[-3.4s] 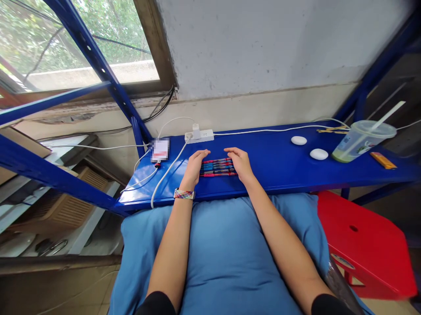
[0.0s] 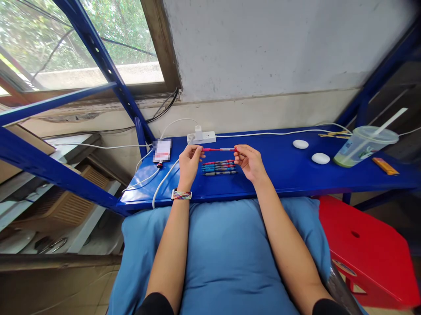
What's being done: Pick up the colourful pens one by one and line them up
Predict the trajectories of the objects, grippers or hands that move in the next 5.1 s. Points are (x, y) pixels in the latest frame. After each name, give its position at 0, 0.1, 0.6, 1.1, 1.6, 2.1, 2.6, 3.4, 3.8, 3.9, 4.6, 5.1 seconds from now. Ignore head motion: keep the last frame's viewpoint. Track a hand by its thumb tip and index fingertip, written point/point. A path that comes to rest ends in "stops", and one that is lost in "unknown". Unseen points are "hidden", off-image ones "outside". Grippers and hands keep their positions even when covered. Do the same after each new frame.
left hand: (202, 145)/(203, 152) (202, 145)/(201, 147) (200, 144)/(198, 148) (207, 146)/(204, 159) (212, 150)/(209, 147) (213, 152)/(213, 152) (213, 151)/(213, 153) (215, 152)/(214, 153) (215, 151)/(213, 149) stops

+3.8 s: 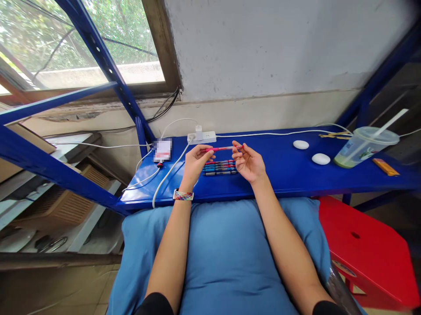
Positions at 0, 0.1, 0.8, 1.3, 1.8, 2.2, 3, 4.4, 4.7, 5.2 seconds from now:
red pen: (223, 149) (223, 149) (223, 148) (223, 148) (223, 149) (222, 149) (223, 147) (218, 160) stops
left hand: (215, 151)/(213, 149) (216, 151)/(214, 149) (214, 151)/(213, 148) (215, 151)/(214, 149) (215, 152)/(214, 149) (213, 152)/(212, 150) (212, 152)/(211, 150) (205, 161)/(211, 159) (205, 161)/(210, 160) (206, 159)/(210, 157)
right hand: (240, 143)/(236, 143) (240, 143)/(238, 143) (242, 147)/(238, 140) (242, 148)/(240, 143) (242, 148)/(241, 143) (241, 145)/(236, 141) (241, 149)/(237, 140) (232, 159)/(226, 158) (232, 159)/(226, 158) (233, 157)/(228, 153)

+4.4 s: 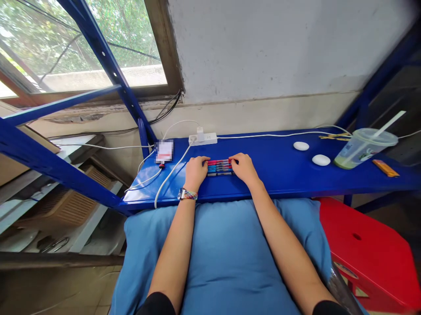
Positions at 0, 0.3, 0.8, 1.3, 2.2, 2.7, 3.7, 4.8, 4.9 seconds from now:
black pen: (221, 174) (221, 174) (221, 174) (221, 174) (221, 174) (218, 175) (220, 157) (219, 153) (219, 153)
left hand: (206, 162)/(212, 160) (206, 162)/(212, 161) (208, 160)/(211, 158) (209, 153)/(213, 153) (202, 155)/(207, 156) (203, 155)/(208, 156) (216, 155)/(217, 157) (208, 148)/(205, 161) (207, 147)/(206, 161)
right hand: (233, 160)/(227, 159) (233, 160)/(227, 159) (234, 158)/(229, 155) (233, 157)/(227, 150) (227, 161)/(225, 165) (222, 173)/(222, 175) (225, 157)/(224, 157) (230, 152)/(230, 150) (230, 152)/(229, 150)

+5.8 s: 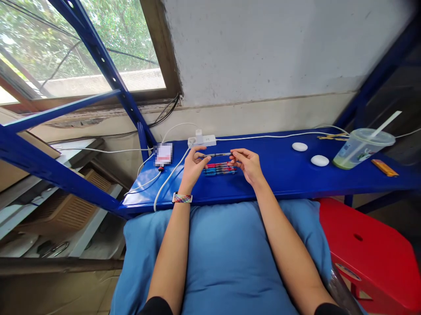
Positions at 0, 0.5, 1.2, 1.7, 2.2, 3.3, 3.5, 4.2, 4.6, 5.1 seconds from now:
left hand: (211, 154)/(208, 154) (206, 153)/(205, 154) (204, 150)/(203, 158) (209, 152)/(206, 167) (211, 156)/(210, 150) (212, 154)/(210, 152) stops
right hand: (233, 152)/(232, 152) (240, 148)/(239, 150) (245, 146)/(245, 150) (233, 152)/(232, 153) (234, 151)/(233, 152) (238, 150)/(235, 146) (238, 150)/(235, 144) (241, 152)/(236, 144) (240, 150)/(238, 146) (239, 154)/(239, 148)

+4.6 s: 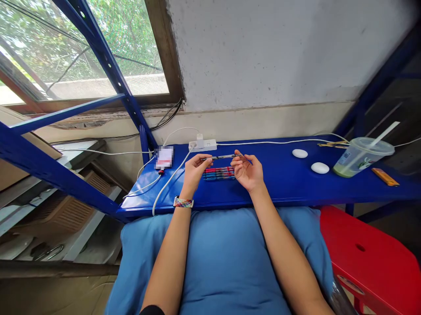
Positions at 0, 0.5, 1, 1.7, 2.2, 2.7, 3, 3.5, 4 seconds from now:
black pen: (223, 157) (223, 157) (223, 157) (222, 157) (223, 157) (222, 155) (221, 156) (219, 164) (218, 165)
left hand: (214, 159)/(212, 157) (214, 159)/(212, 158) (214, 159)/(212, 158) (212, 159)/(211, 158) (211, 160)/(210, 158) (211, 159)/(211, 158) (211, 160)/(210, 157) (206, 167)/(209, 165) (204, 167)/(209, 166)
right hand: (241, 156)/(238, 152) (240, 159)/(240, 153) (241, 157)/(240, 153) (241, 155)/(239, 150) (238, 159)/(239, 151) (238, 158)/(239, 147) (236, 155)/(233, 151) (233, 163)/(228, 162) (234, 165)/(227, 162)

